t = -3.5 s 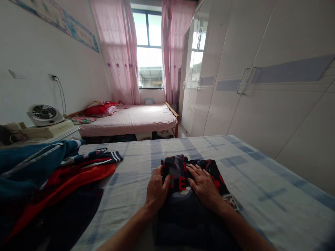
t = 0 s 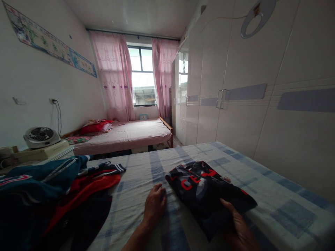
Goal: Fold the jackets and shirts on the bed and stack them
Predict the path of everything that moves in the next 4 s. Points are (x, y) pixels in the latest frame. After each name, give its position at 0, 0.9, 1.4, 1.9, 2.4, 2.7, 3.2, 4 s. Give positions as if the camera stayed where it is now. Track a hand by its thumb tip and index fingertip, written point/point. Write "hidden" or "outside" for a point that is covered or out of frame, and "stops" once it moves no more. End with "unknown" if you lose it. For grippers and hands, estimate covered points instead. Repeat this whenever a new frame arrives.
black camouflage garment with red letters: (208, 195) (211, 197) (209, 200) (209, 201) (210, 200) (210, 200) (209, 179) hidden
right hand: (217, 207)/(213, 195) (225, 202)/(216, 196) (226, 214)/(217, 205) (225, 214)/(217, 203) (225, 212)/(216, 204) (224, 210)/(217, 202) (217, 175)/(212, 169) unknown

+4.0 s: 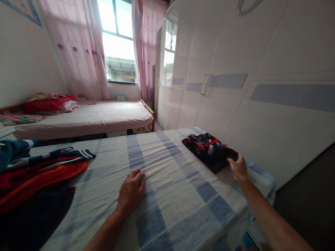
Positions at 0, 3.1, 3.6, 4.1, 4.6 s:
teal varsity jacket with grey sleeves: (12, 152) (123, 203) (112, 217) (109, 227) (160, 229)
left hand: (140, 181)/(145, 175) outside/(50, 248) outside/(59, 236) outside (21, 188)/(18, 172)

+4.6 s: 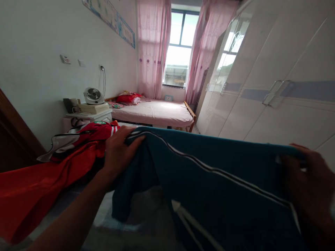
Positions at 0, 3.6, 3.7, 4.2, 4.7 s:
teal varsity jacket with grey sleeves: (209, 185) (181, 158) (180, 159) (185, 149) (184, 183)
left hand: (144, 136)/(141, 129) (146, 147)/(143, 145) (142, 155)/(139, 153) (143, 138)/(143, 133) (141, 162)/(140, 160)
right hand: (289, 157)/(286, 142) (225, 161)/(225, 158) (226, 171)/(227, 168) unknown

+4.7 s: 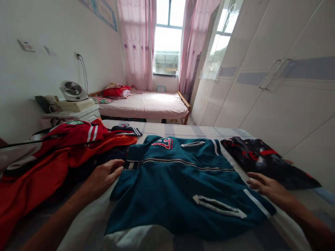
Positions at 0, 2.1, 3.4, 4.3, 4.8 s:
teal varsity jacket with grey sleeves: (181, 185) (177, 109) (175, 176) (176, 193) (175, 187)
right hand: (249, 179)/(246, 176) (245, 99)/(245, 99) (241, 168)/(236, 165) (281, 207)/(275, 205) (182, 147)/(180, 144)

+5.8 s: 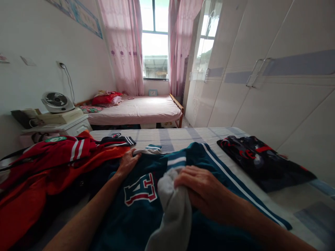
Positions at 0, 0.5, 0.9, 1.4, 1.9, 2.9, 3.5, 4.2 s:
teal varsity jacket with grey sleeves: (175, 195) (176, 190) (174, 188) (182, 169) (180, 179) (181, 187) (181, 192) (187, 206)
left hand: (143, 153)/(142, 154) (150, 151)/(148, 153) (130, 138)/(129, 140) (123, 109)/(122, 109) (143, 168)/(146, 158) (118, 245)/(130, 231) outside/(145, 238) outside
right hand: (185, 191)/(176, 193) (202, 147)/(196, 139) (211, 143)/(209, 142) (247, 102)/(243, 100) (216, 150)/(215, 147) (275, 192)/(275, 188) (260, 217)/(251, 205) (278, 249)/(274, 243)

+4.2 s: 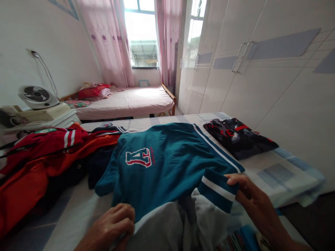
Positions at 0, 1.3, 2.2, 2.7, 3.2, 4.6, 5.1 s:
teal varsity jacket with grey sleeves: (170, 171) (163, 149) (165, 160) (166, 161) (163, 162) (159, 162) (163, 162)
left hand: (127, 231)/(131, 242) (117, 153)/(118, 153) (115, 176)/(121, 167) (132, 190)/(134, 180) (116, 179)/(113, 167) (145, 191)/(153, 182) (137, 182)/(140, 173)
right hand: (233, 189)/(232, 188) (225, 142)/(223, 140) (225, 147)/(224, 141) (209, 155)/(206, 156) (219, 144)/(221, 147) (213, 90)/(211, 89) (218, 142)/(216, 140)

